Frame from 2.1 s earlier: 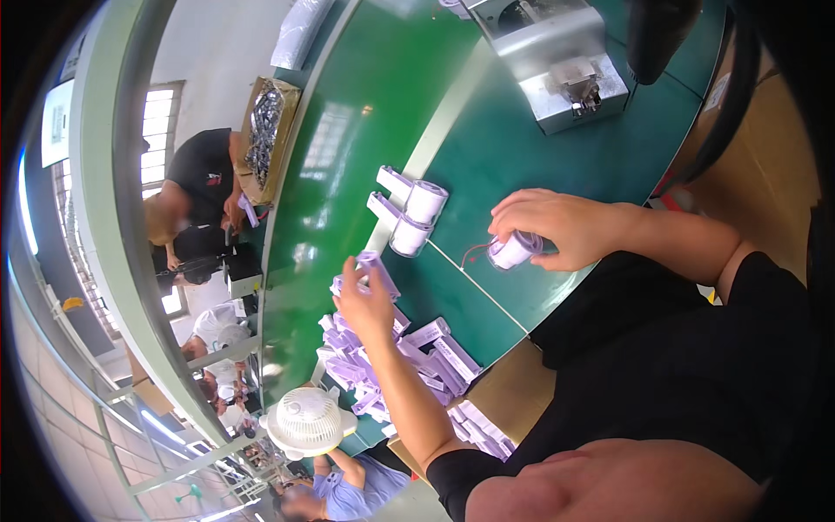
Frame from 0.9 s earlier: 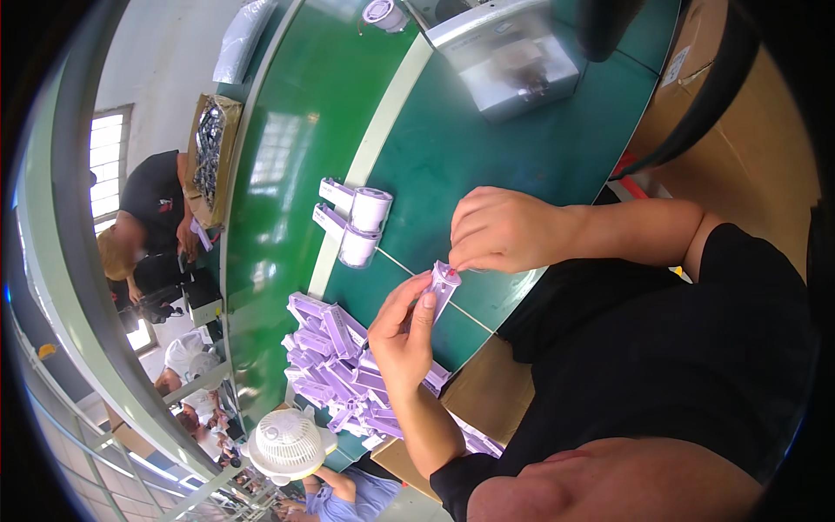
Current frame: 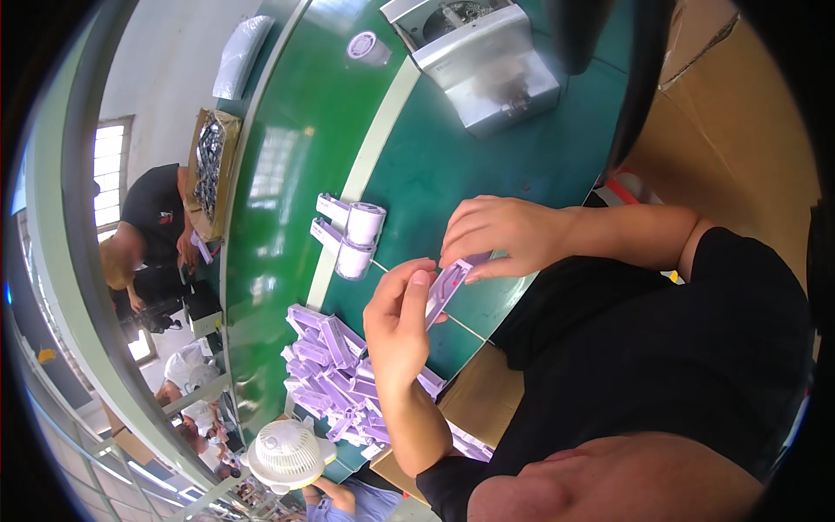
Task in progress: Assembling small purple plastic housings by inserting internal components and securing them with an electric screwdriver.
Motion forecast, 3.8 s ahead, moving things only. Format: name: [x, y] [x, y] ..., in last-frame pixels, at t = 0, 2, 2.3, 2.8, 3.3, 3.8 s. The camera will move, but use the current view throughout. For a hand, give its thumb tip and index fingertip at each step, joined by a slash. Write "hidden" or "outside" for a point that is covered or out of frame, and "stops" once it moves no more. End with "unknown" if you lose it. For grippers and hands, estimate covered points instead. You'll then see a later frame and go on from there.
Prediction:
black electric screwdriver: [578, 29] outside outside [100, 253] [203, 272] [215, 281]
purple rectangular handle housing: [444, 290] [458, 250] [463, 244] [455, 250] [458, 259] [461, 262]
left hand: [428, 274]/[432, 265] [447, 248]/[445, 212] [443, 245]/[445, 208] [439, 248]/[443, 213] [430, 261]/[435, 237] [430, 265]/[429, 232]
right hand: [476, 279]/[451, 265] outside/[416, 8] unknown

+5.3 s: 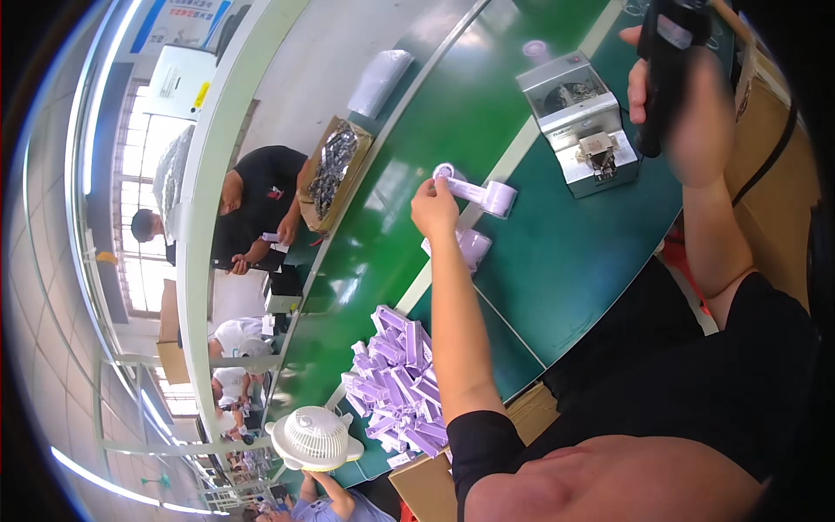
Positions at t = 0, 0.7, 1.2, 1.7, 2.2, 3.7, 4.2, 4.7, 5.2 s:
black electric screwdriver: [671, 65] [640, 108] stops
purple cylindrical housing with wires: [498, 198] [499, 198] [489, 203] [485, 213] [491, 210] stops
purple cylindrical housing with wires: [446, 174] [419, 189] [401, 199] [447, 229] [473, 265] [532, 282] [517, 281] stops
purple rectangular handle housing: hidden hidden hidden hidden hidden [460, 345] [467, 313] [472, 310] [481, 305]
left hand: [442, 174]/[437, 181] [441, 166]/[444, 178] [411, 187]/[406, 198] [463, 237]/[425, 219] [498, 277]/[455, 254] [463, 355]/[459, 335] [451, 321]/[438, 304] [445, 320]/[447, 305] [467, 320]/[442, 303]
right hand: [714, 50]/[614, 20] [635, 174]/[656, 153] [490, 220]/[481, 185] [495, 230]/[477, 195] [491, 263]/[480, 229] [531, 293]/[522, 289] [525, 300]/[519, 295] stops

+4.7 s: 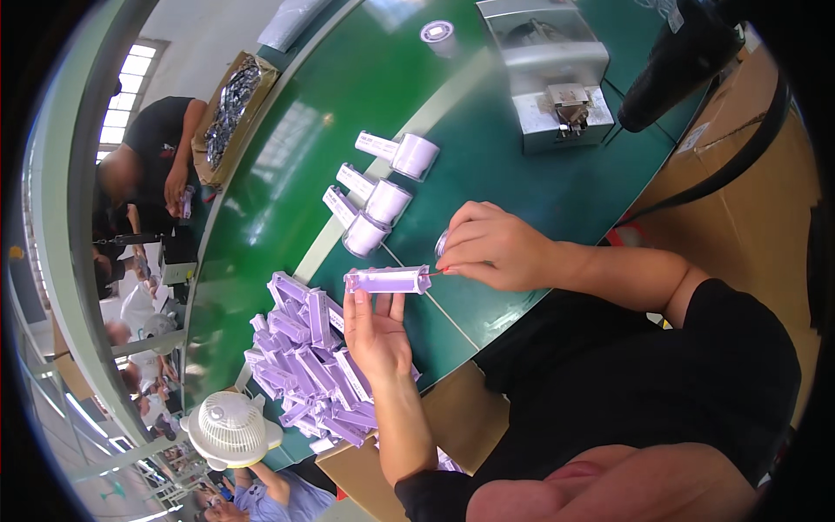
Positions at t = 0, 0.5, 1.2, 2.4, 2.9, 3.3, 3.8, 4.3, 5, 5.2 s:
black electric screwdriver: [676, 65] [676, 65] [676, 65] [676, 65] [676, 65] [686, 67] [656, 53] [731, 80] [625, 12] [568, 2]
purple cylindrical housing with wires: [447, 245] [448, 248] [450, 249] [467, 249] stops
purple rectangular handle housing: [388, 281] [401, 278] [415, 283] [424, 257] [439, 250] [437, 241] [435, 236] [434, 233] stops
left hand: [355, 294]/[355, 274] [385, 299]/[350, 275] [410, 309]/[362, 285] [438, 272]/[407, 228] [449, 266]/[425, 223] [421, 249]/[426, 212] [415, 238]/[430, 200] [407, 238]/[423, 200] unknown
right hand: [455, 273]/[448, 267] [455, 272]/[451, 262] [458, 270]/[450, 256] [480, 274]/[452, 227] [527, 233]/[533, 180] [698, 93]/[711, 62] [652, 57]/[623, 12] unknown

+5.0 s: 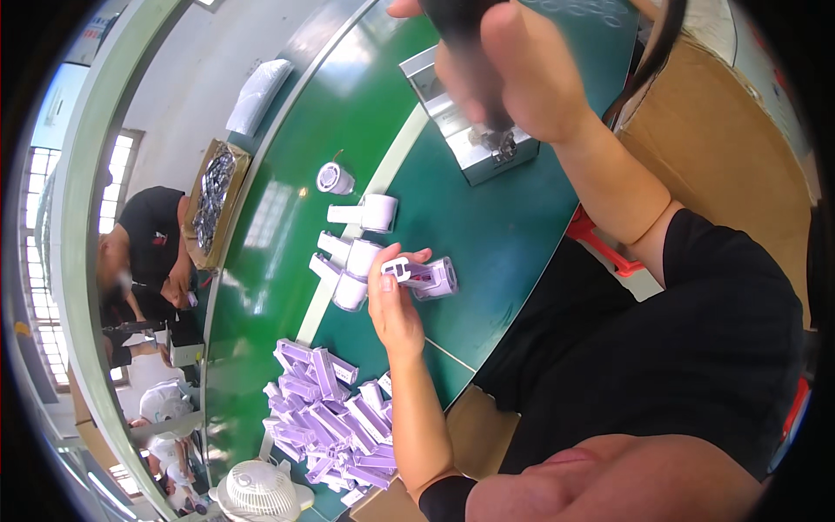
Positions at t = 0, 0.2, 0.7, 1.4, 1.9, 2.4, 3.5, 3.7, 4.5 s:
black electric screwdriver: [467, 46] [423, 60] [160, 113] [223, 248] [262, 230] [254, 250] [573, 37] [565, 30] [508, 62]
purple cylindrical housing with wires: [437, 279] [435, 279] [441, 279] [440, 289] [444, 280] [442, 283] [415, 178] [403, 175] [391, 166]
purple rectangular handle housing: [404, 274] [403, 274] [414, 270] [408, 291] hidden hidden [371, 171] [367, 178] [360, 180]
assembled purple housing with handle: [343, 286] [343, 286] [343, 286] [343, 286] [343, 286] [343, 286] [343, 286] [343, 286] [326, 282]
right hand: [511, 2]/[421, 26] outside [95, 69]/[195, 196] [243, 281]/[223, 267] [282, 264]/[294, 276] [288, 280]/[291, 287] [610, 26]/[548, 13] [581, 48]/[601, 26] [407, 177]/[375, 160]

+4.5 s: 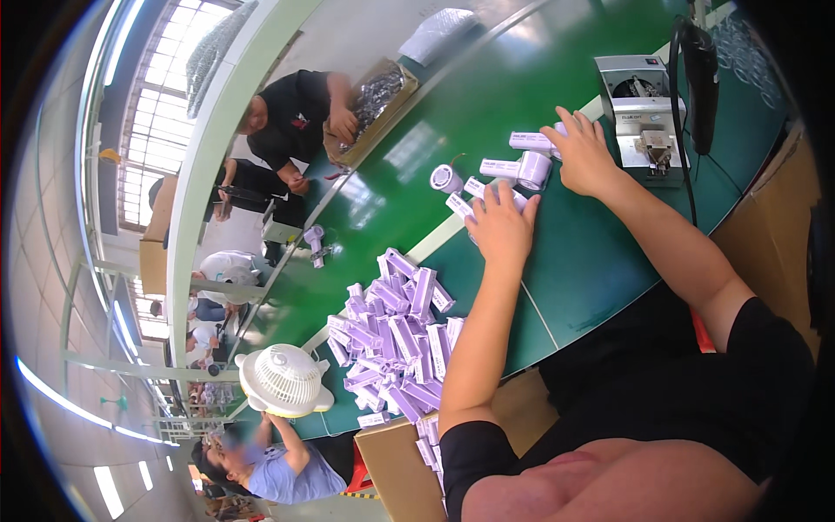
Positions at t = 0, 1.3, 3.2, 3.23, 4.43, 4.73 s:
purple cylindrical housing with wires: [534, 170] [533, 185] [455, 121] [453, 121] [486, 107] [486, 107]
purple rectangular handle housing: [500, 168] [506, 164] [442, 110] [440, 111] [467, 99] [467, 99]
purple cylindrical housing with wires: [558, 141] [550, 169] hidden hidden [501, 96] [501, 96]
purple rectangular handle housing: [528, 141] [528, 141] [458, 97] [455, 98] [483, 88] [483, 88]
purple cylindrical housing with wires: [446, 179] [446, 179] [446, 179] [446, 179] [536, 257] [540, 259]
assembled purple housing with handle: [466, 213] [471, 206] [428, 118] [440, 133] stops
assembled purple housing with handle: [497, 197] [507, 199] [439, 113] [452, 124] stops
left hand: [534, 200]/[501, 184] [516, 234]/[499, 196] [426, 150]/[414, 136] [422, 157]/[408, 147] [486, 321]/[460, 297] [492, 331]/[472, 305]
right hand: [569, 157]/[547, 130] [563, 188]/[530, 165] [476, 111]/[458, 93] [474, 115]/[455, 97] [556, 267]/[539, 234] [561, 266]/[540, 238]

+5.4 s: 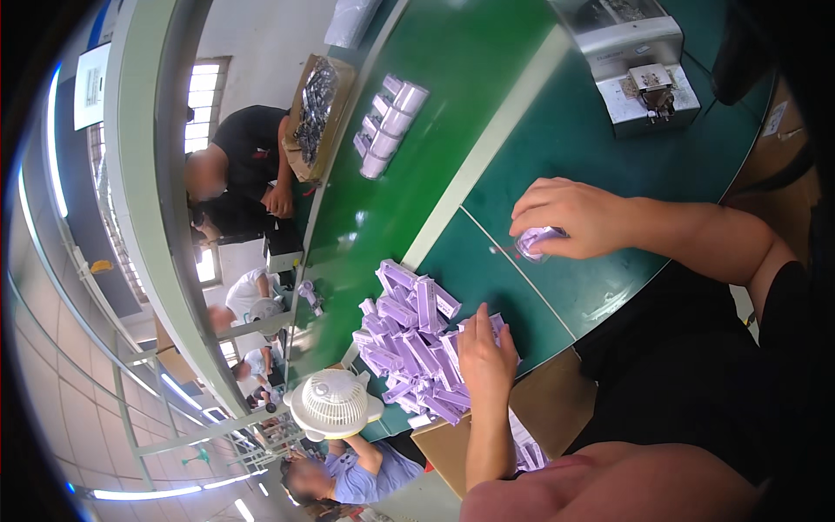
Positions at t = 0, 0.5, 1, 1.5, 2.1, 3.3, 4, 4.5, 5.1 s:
purple rectangular handle housing: [502, 337] [505, 332] [474, 297] [452, 269] [466, 262] [526, 235] [512, 230] [507, 237] [514, 216]
left hand: [503, 326]/[482, 305] [512, 331]/[487, 305] [481, 296]/[446, 277] [436, 273]/[433, 262] [463, 271]/[433, 260] [534, 238]/[493, 224] [528, 244]/[499, 210] [507, 249]/[500, 215] [492, 216]/[501, 179]
right hand: [541, 252]/[522, 236] [533, 246]/[524, 242] [531, 247]/[523, 242] [530, 251]/[525, 249] [527, 247]/[524, 246] [557, 256]/[533, 223] [707, 133]/[759, 117] unknown

